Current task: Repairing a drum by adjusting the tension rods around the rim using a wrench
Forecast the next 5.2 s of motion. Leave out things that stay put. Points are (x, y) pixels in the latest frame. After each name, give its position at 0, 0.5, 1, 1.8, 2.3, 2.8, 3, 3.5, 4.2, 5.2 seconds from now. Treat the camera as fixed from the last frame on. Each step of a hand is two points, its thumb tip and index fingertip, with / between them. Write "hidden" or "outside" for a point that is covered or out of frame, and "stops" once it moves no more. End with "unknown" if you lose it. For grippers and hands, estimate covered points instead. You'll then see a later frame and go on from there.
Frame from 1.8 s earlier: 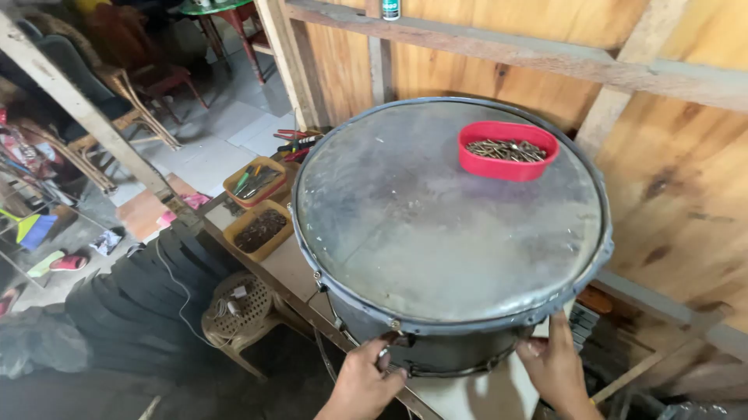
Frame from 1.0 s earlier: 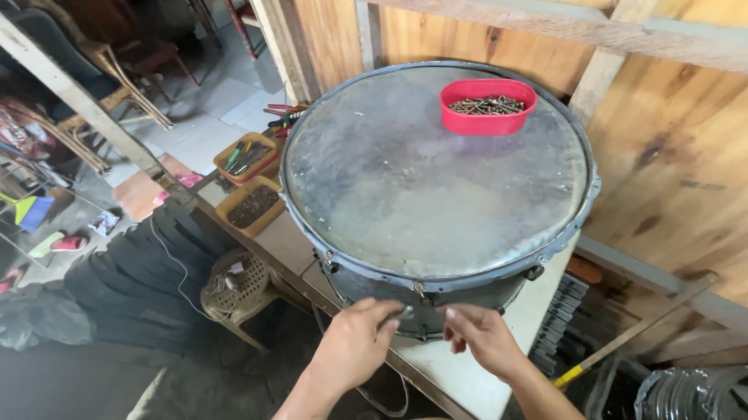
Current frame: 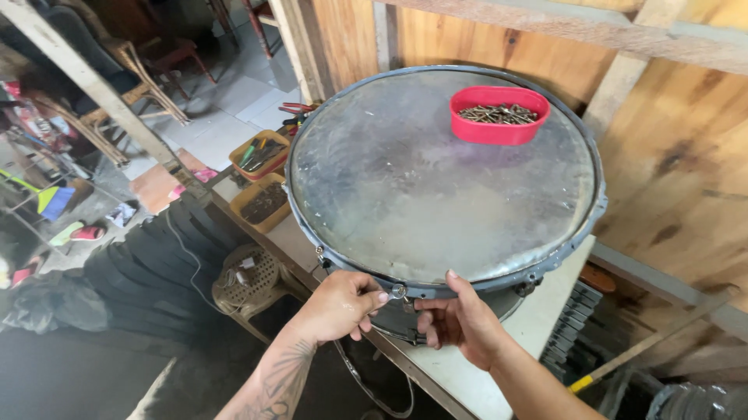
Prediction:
silver combination wrench: (374, 297) (396, 343) (433, 326) (363, 293) (359, 306) (364, 313) (422, 337) (381, 314) (441, 316) (385, 343)
left hand: (384, 296)/(382, 310) (392, 318)/(409, 327) (436, 332)/(444, 345) (368, 291)/(368, 296) (359, 297)/(348, 325) (366, 308)/(367, 323) (416, 320)/(423, 324) (379, 319)/(385, 319) (426, 301)/(433, 310) (394, 313)/(396, 332)
right hand: (450, 271)/(415, 308) (440, 275)/(402, 312) (447, 271)/(404, 311) (444, 275)/(401, 308) (444, 275)/(402, 307) (446, 276)/(404, 308) (443, 278)/(402, 308) (446, 277)/(404, 309) (446, 277)/(447, 320) (444, 277)/(404, 307)

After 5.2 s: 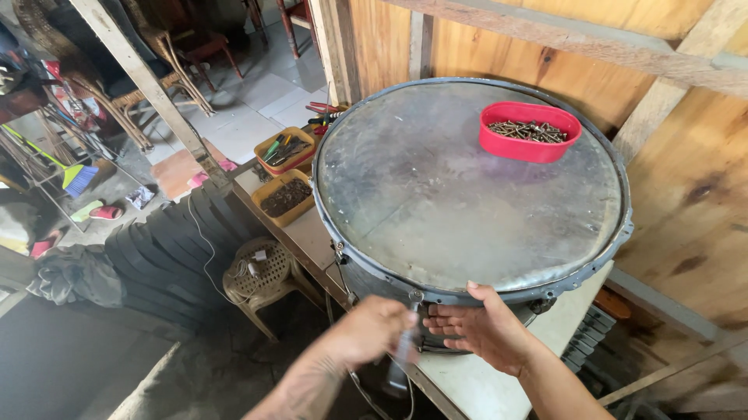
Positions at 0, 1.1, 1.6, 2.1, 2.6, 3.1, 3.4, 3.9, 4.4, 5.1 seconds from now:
silver combination wrench: (404, 344) (402, 255) (402, 255) (416, 258) (414, 269) (381, 295) (415, 346) (405, 320) (385, 308) (397, 312)
left hand: (417, 315)/(418, 334) (421, 303)/(409, 299) (415, 302)/(409, 310) (397, 259)/(404, 255) (416, 272)/(415, 267) (386, 299)/(386, 291) (426, 323)/(417, 321) (411, 324)/(414, 315) (393, 303)/(390, 317) (408, 304)/(404, 307)

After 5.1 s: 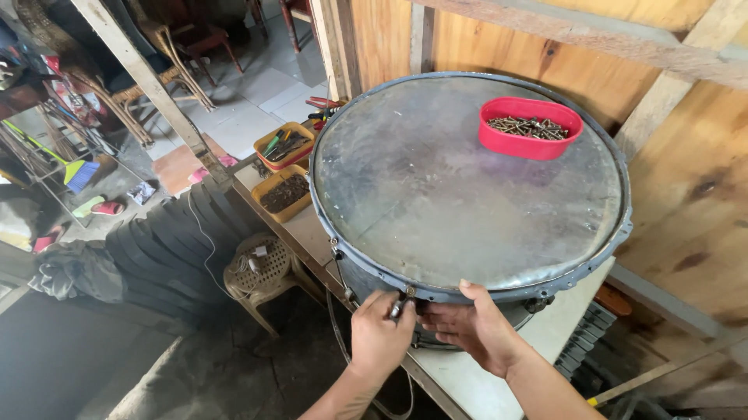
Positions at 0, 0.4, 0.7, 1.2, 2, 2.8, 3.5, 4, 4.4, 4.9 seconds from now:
right hand: (464, 283)/(418, 307) (463, 281)/(416, 307) (464, 280)/(420, 309) (453, 298)/(419, 308) (452, 299)/(421, 307) (447, 302)/(420, 312) (447, 302)/(420, 309) (445, 306)/(423, 313) (434, 309)/(415, 317) (440, 309)/(429, 321)

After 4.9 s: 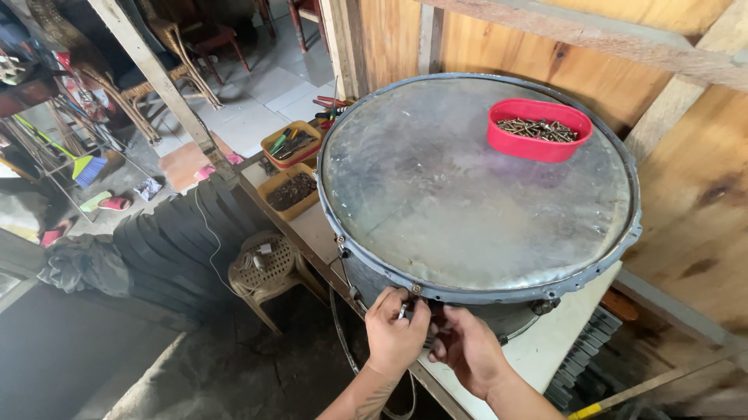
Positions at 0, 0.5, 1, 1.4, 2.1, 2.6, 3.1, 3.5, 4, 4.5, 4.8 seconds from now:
silver combination wrench: (403, 310) (403, 309) (402, 309) (400, 308) (403, 313) (401, 311) (399, 310) (399, 308) (401, 309) (387, 317) (381, 306)
left hand: (415, 300)/(413, 299) (417, 300)/(414, 300) (417, 300)/(414, 306) (419, 301)/(416, 302) (418, 301)/(415, 304) (421, 300)/(414, 305) (419, 298)/(414, 306) (416, 302)/(414, 303) (417, 301)/(414, 302) (406, 301)/(399, 290) (408, 305)/(414, 306)
right hand: (446, 310)/(436, 321) (432, 310)/(439, 326) (429, 311)/(439, 329) (428, 309)/(437, 324) (427, 310)/(437, 320) (428, 308)/(437, 321) stops

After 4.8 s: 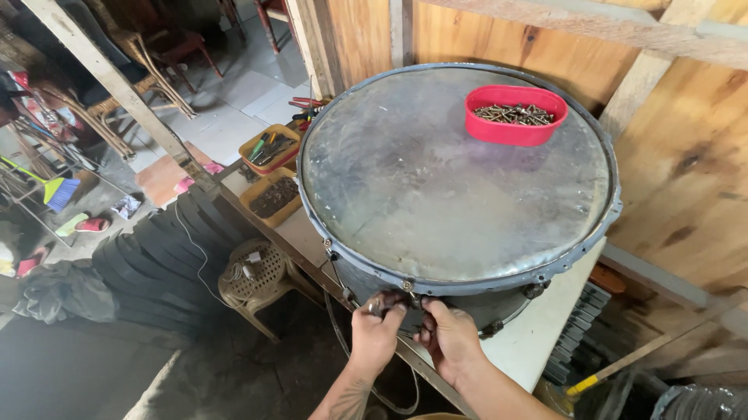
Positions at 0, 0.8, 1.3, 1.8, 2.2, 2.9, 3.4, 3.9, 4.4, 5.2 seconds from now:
silver combination wrench: (374, 307) (395, 314) (402, 308) (401, 301) (390, 286) (400, 203) (403, 208) (402, 208) (401, 207) (412, 213)
metal tension rod bolt: (410, 292) (412, 292) (409, 289) (410, 287) (428, 253) (453, 205) (454, 208) stops
left hand: (401, 303)/(407, 304) (405, 315)/(414, 306) (414, 294)/(409, 281) (407, 300)/(405, 280) (404, 279)/(394, 274) (431, 200)/(429, 193) (435, 205)/(434, 200) (434, 207)/(434, 202) (433, 207)/(433, 205) (440, 215)/(442, 211)
right hand: (422, 300)/(430, 314) (425, 306)/(428, 321) (458, 319)/(452, 320) (484, 326)/(487, 330) (452, 248)/(446, 248) (468, 210)/(475, 198) (464, 213)/(475, 200) (465, 216)/(473, 204) (467, 218)/(469, 212) (481, 208)/(472, 204)

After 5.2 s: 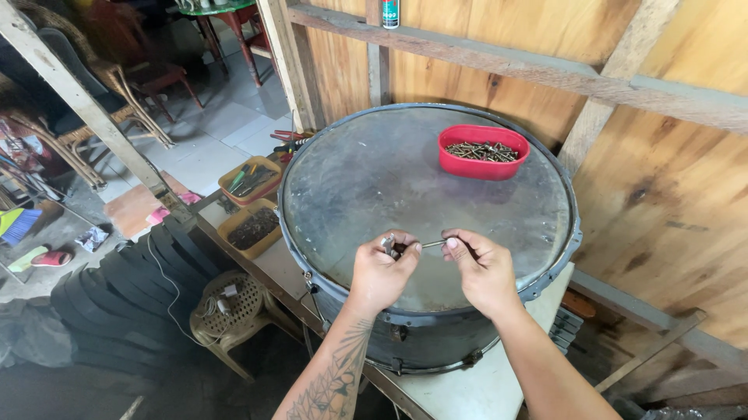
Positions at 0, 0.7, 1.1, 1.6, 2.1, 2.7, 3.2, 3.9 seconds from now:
silver combination wrench: (388, 245) (397, 249) (401, 253) (444, 299) (419, 265) (417, 258) (403, 254) (290, 282)
metal tension rod bolt: (431, 244) (433, 244) (436, 247) (463, 280) (432, 241) (434, 242) hidden hidden
left hand: (415, 247)/(417, 243) (417, 245)/(425, 247) (423, 250)/(425, 251) (445, 282)/(452, 283) (417, 256)/(424, 249) (424, 252)/(428, 244) (418, 245)/(408, 233) (301, 292)/(303, 295)
right hand: (452, 240)/(445, 236) (446, 243)/(444, 233) (451, 238)/(448, 258) (493, 213)/(446, 227) (515, 213)/(463, 215) (475, 228)/(452, 223) (495, 139)/(500, 135) (513, 371)/(519, 359)

